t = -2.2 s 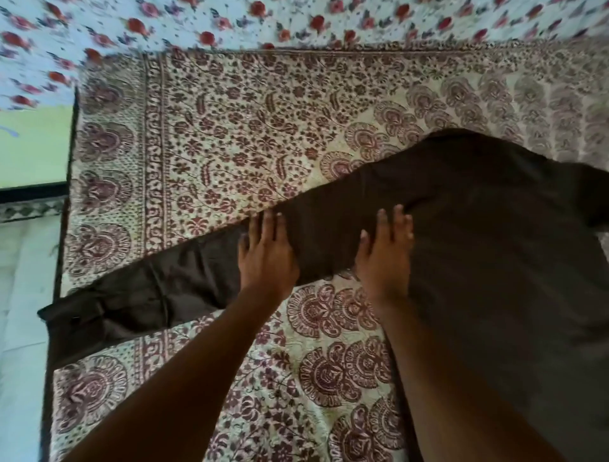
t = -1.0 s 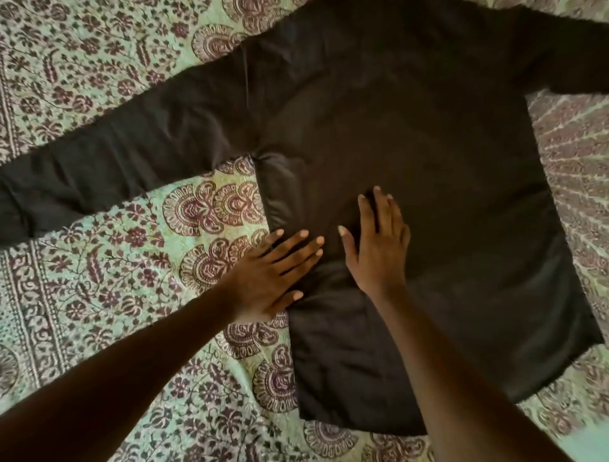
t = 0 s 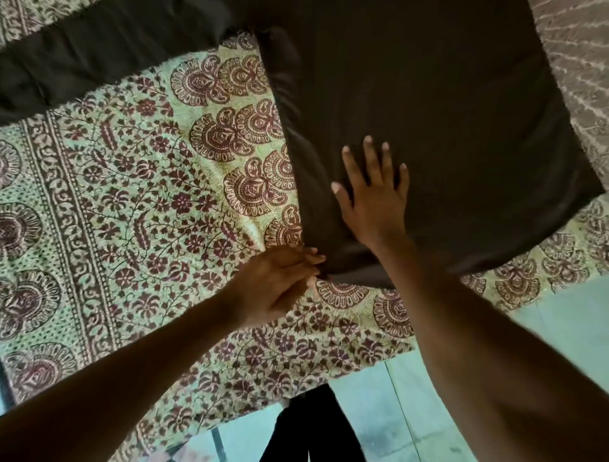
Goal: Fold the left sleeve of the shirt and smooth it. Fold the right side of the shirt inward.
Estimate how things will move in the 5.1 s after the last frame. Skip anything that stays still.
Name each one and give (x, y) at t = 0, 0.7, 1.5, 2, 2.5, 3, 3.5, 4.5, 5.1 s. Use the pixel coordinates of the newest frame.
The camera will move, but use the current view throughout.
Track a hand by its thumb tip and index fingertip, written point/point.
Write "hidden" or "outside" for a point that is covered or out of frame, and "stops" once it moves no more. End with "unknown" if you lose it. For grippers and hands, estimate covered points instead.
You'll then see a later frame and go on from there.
dark brown long-sleeved shirt: (409, 81) (387, 78) (387, 78) (387, 78) (387, 78) (387, 78) (387, 78) (387, 78) outside
left hand: (305, 279)/(318, 264) (353, 280)/(376, 251) (358, 266)/(379, 234) (363, 259)/(352, 211) (395, 246)/(390, 197) (356, 218)/(347, 175) (305, 275)/(308, 241) (10, 127)/outside (13, 75)/outside
right hand: (337, 186)/(348, 153) (410, 233)/(427, 201) (399, 246)/(411, 217) (421, 227)/(444, 199) (417, 227)/(442, 200) (383, 230)/(408, 199) (350, 267)/(360, 243) (105, 95)/(104, 80) outside/(22, 35)

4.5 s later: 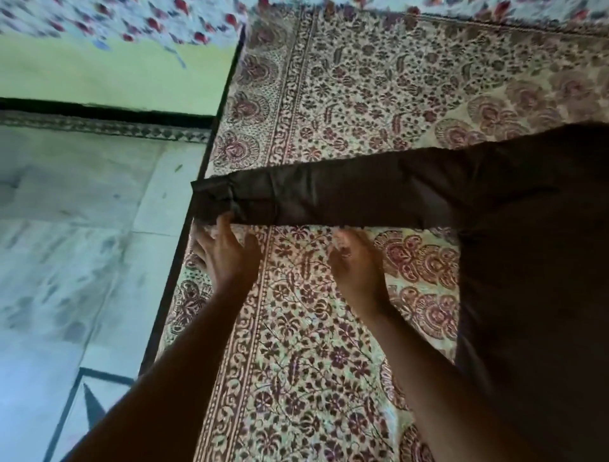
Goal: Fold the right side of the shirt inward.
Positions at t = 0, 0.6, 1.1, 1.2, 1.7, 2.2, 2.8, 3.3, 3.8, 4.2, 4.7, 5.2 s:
dark brown long-sleeved shirt: (557, 267) (489, 239) (602, 281) outside outside outside outside (600, 316) outside outside outside outside
left hand: (251, 237)/(237, 219) (286, 221)/(289, 194) (357, 239)/(357, 216) (388, 236)/(389, 222) (532, 244)/(528, 228) outside outside (571, 276)/(566, 242) (491, 352)/(476, 320) (503, 460)/(511, 395) outside outside
right hand: (332, 249)/(334, 233) (322, 165)/(303, 190) (433, 226)/(436, 207) (487, 222)/(499, 206) outside outside outside (603, 236)/(606, 223) (533, 299)/(540, 287) (487, 345)/(526, 357) (515, 440)/(528, 427) outside

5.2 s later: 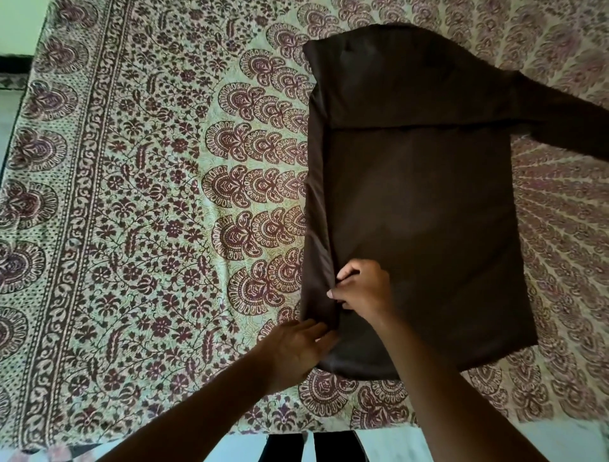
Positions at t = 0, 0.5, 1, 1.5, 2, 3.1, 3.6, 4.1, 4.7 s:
dark brown long-sleeved shirt: (414, 195) (414, 195) (416, 195) (399, 194) (402, 193) (421, 204) (416, 199) (414, 196) (415, 191)
left hand: (311, 352)/(334, 339) (322, 328)/(322, 265) (333, 353)/(316, 317) (257, 331)/(248, 319) (261, 326)/(261, 322) (333, 340)/(333, 327) (326, 330)/(320, 312) (337, 334)/(334, 283) (339, 335)/(318, 260)
right hand: (332, 297)/(342, 286) (347, 319)/(355, 305) (327, 304)/(332, 306) (293, 333)/(302, 332) (326, 384)/(342, 373) (332, 274)/(339, 292) (350, 314)/(360, 302) (353, 323)/(367, 312) (334, 248)/(329, 226)

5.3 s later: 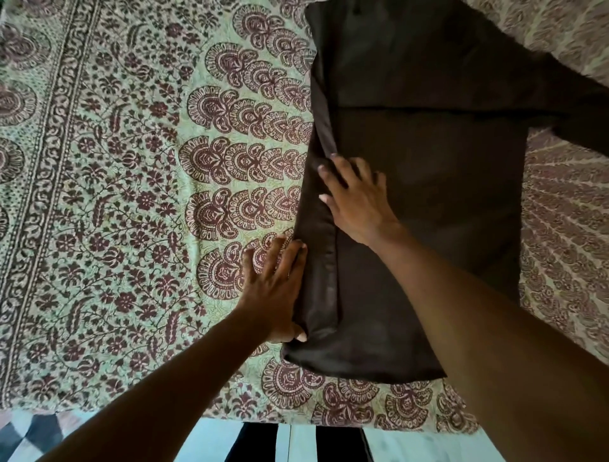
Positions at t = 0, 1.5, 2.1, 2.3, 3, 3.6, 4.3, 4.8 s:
dark brown long-sleeved shirt: (419, 176) (411, 170) (407, 174) (404, 175) (409, 173) (416, 172) (417, 180) (418, 175)
left hand: (309, 330)/(301, 243) (358, 121)/(339, 90) (370, 103)/(353, 73) (369, 105)/(354, 72) (322, 169)/(326, 159) (331, 279)/(332, 274) (311, 292)/(318, 274) (310, 358)/(317, 307)
right hand: (325, 198)/(326, 171) (439, 1)/(455, 6) (435, 57)/(462, 37) (451, 46)/(470, 23) (423, 89)/(414, 78) (324, 205)/(340, 202) (331, 278)/(353, 268) (317, 244)/(321, 210)

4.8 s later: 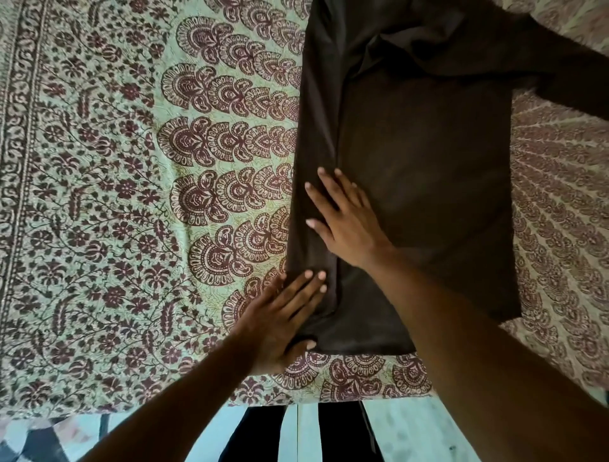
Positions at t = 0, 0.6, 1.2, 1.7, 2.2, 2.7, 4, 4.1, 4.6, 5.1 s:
dark brown long-sleeved shirt: (409, 148) (409, 148) (409, 148) (389, 143) (405, 126) (414, 143) (407, 165) (407, 168) (408, 157) (411, 142)
left hand: (313, 336)/(316, 285) (311, 322)/(308, 267) (413, 110)/(407, 71) (413, 109)/(420, 45) (426, 74)/(427, 43) (379, 127)/(370, 122) (312, 265)/(323, 227) (315, 257)/(325, 221) (357, 94)/(340, 53) (358, 1)/(341, 11)
right hand: (311, 221)/(313, 186) (339, 310)/(340, 281) (462, 103)/(466, 96) (506, 39)/(513, 3) (493, 67)/(498, 84) (380, 209)/(388, 208) (358, 266)/(378, 278) (358, 261)/(383, 273) (392, 104)/(399, 109) (395, 51)/(384, 68)

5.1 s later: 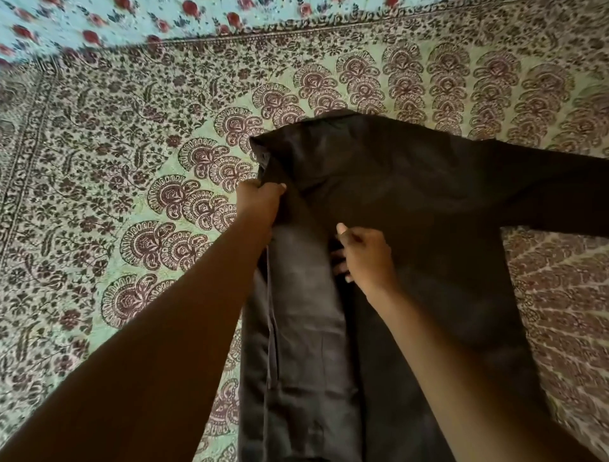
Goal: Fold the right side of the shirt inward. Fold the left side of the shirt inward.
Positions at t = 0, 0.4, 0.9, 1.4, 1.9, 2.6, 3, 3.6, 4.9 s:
dark brown long-sleeved shirt: (385, 314) (381, 309) (380, 303) (382, 299) (381, 300) (382, 317) (381, 324) stops
left hand: (289, 185)/(278, 190) (282, 180)/(278, 186) (262, 163)/(259, 153) (272, 159)/(266, 146) (288, 255)/(285, 218) (280, 382)/(287, 334) outside/(281, 394) outside/(284, 455) outside
right hand: (340, 225)/(333, 242) (316, 236)/(322, 235) (328, 241)/(334, 246) (329, 241)/(337, 238) (299, 295)/(310, 261) (320, 419)/(325, 399) outside/(309, 435) outside outside

